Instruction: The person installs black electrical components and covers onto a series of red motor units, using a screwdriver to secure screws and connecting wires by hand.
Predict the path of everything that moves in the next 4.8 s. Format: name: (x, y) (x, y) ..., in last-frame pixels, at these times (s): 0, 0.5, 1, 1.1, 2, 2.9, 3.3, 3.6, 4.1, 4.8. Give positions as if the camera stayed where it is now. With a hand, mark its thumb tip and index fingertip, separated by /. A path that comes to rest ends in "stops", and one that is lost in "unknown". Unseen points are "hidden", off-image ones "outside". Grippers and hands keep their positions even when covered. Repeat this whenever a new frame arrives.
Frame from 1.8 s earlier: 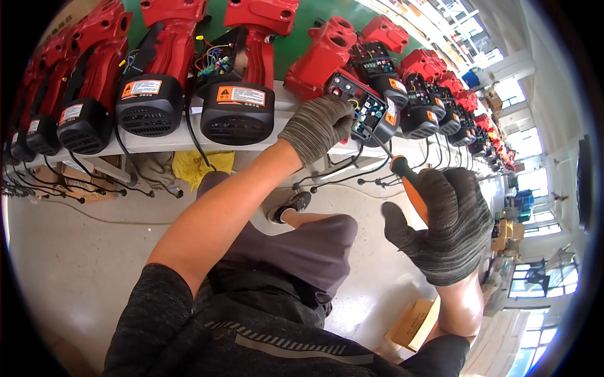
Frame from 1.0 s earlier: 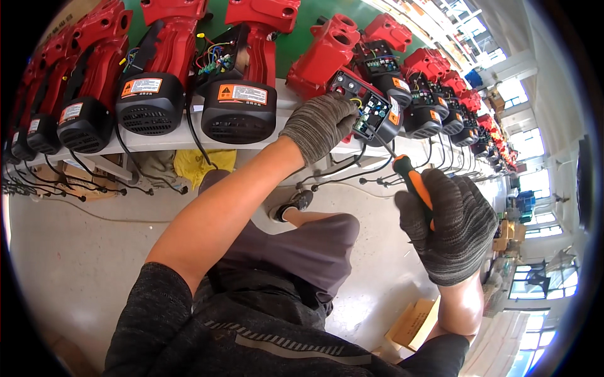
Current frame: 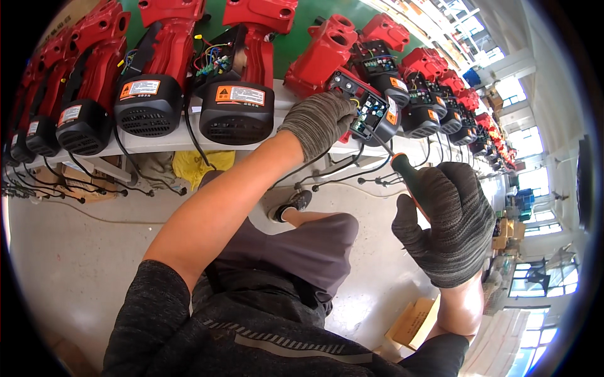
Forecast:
orange and dark green screwdriver: (401, 165) (401, 166) (394, 169) (394, 168) (391, 168) (409, 181) (400, 177) (394, 165) (395, 161) (403, 166)
left hand: (349, 119)/(350, 111) (352, 121)/(352, 113) (355, 119)/(351, 115) (353, 118)/(350, 114) (354, 117)/(351, 113) (364, 119)/(362, 113) (364, 119)/(363, 114) (351, 116)/(350, 111) (350, 116)/(349, 110) (354, 115)/(358, 107)
right hand: (424, 202)/(411, 165) (420, 202)/(414, 170) (406, 210)/(404, 179) (406, 214)/(408, 179) (404, 206)/(402, 172) (421, 209)/(408, 186) (411, 207)/(417, 179) (410, 184)/(405, 164) (406, 179)/(387, 176) (411, 184)/(399, 181)

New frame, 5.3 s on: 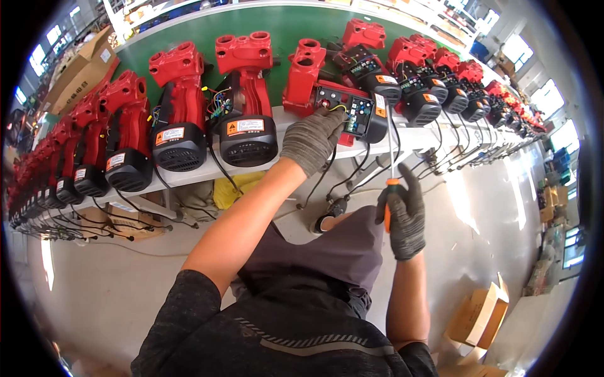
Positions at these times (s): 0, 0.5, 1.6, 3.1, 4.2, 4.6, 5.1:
orange and dark green screwdriver: (393, 184) (397, 202) (370, 190) (348, 148) (349, 146) (370, 152) (350, 146)
left hand: (340, 128)/(342, 115) (334, 124)/(333, 112) (317, 119)/(312, 113) (316, 127)/(321, 115) (327, 131)/(329, 124) stops
right hand: (395, 192)/(402, 165) (394, 212)/(398, 190) (357, 184)/(355, 179) (336, 137)/(339, 134) (333, 133)/(332, 134) (353, 138)/(355, 133) (338, 133)/(332, 145)

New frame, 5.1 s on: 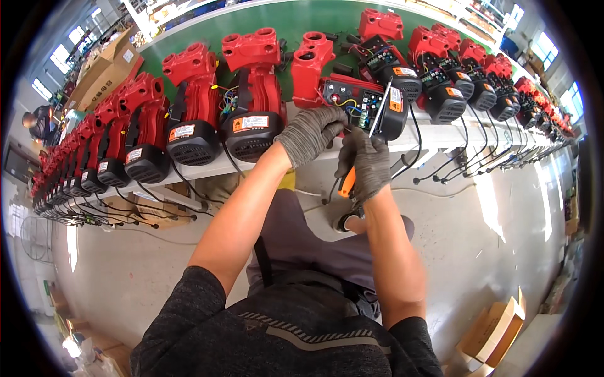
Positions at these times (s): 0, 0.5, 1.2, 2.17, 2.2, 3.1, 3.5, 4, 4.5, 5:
orange and dark green screwdriver: (366, 143) (362, 142) (353, 135) (362, 141) (362, 142) (377, 141) (370, 133) (371, 138) (374, 137) (400, 245)
right hand: (353, 130)/(347, 142) (347, 135)/(350, 132) (353, 136)/(356, 126) (344, 128)/(347, 136) (348, 126)/(345, 139) (357, 126)/(355, 142) (353, 131)/(358, 128) (353, 125)/(350, 135) (357, 124)/(353, 133) (402, 224)/(397, 206)

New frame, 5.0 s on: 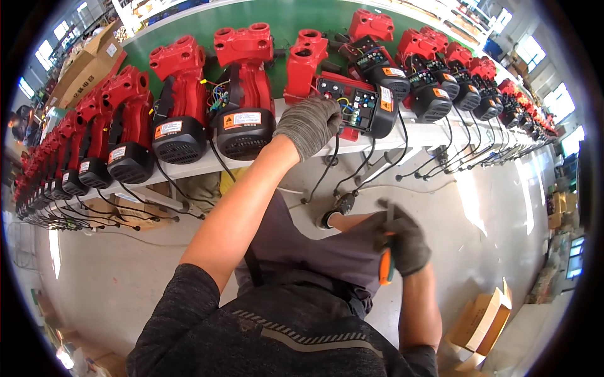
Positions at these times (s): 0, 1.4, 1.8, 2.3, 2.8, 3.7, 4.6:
orange and dark green screwdriver: (389, 240) (402, 164) (397, 162) (375, 153) (362, 169) (375, 161) (369, 164)
right hand: (391, 220)/(384, 202) (416, 180)/(449, 178) (406, 179)/(439, 171) (378, 167)/(402, 152) (381, 202)/(362, 176) (395, 197)/(389, 170) (385, 195)/(381, 170)

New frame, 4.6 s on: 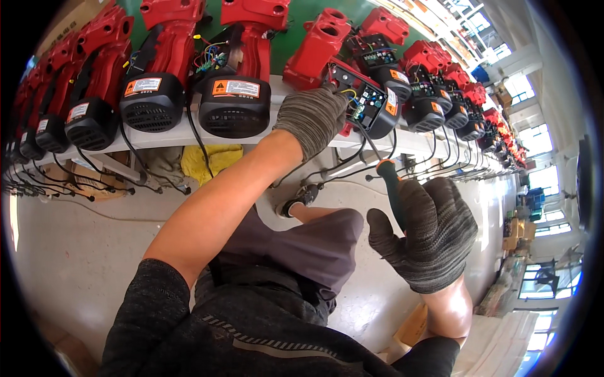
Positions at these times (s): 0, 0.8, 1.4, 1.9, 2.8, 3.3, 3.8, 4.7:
right hand: (394, 205)/(404, 181) (388, 208)/(404, 181) (395, 211)/(399, 186) (397, 208)/(392, 179) (389, 220)/(384, 180) (400, 201)/(395, 162) (399, 187)/(397, 170) (402, 197)/(395, 191)

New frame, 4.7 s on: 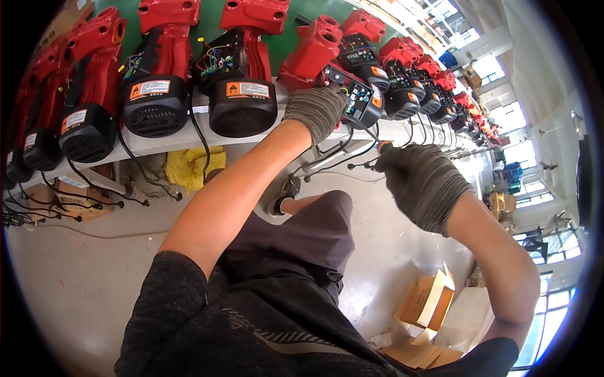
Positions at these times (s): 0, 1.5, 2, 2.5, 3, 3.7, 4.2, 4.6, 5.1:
orange and dark green screwdriver: (385, 148) (357, 201) (356, 183) (342, 112) (352, 121) (380, 134) (374, 123) (377, 116) hidden
black cylindrical capacitor: hidden (320, 55) (320, 55) (320, 55) (320, 55) (320, 55) (320, 55) (320, 55) (305, 54)
left hand: (330, 106)/(333, 105) (305, 86)/(299, 81) (306, 104)/(304, 96) (316, 104)/(325, 93) (319, 106)/(326, 98) (315, 108)/(318, 101) (313, 110)/(319, 103) (317, 117)/(321, 107) (321, 126)/(328, 110)
right hand: (398, 174)/(390, 170) (349, 201)/(347, 201) (346, 177)/(341, 174) (331, 105)/(333, 96) (344, 113)/(343, 114) (380, 138)/(379, 131) (371, 127)/(378, 113) (383, 123)/(384, 115) (311, 65)/(308, 63)

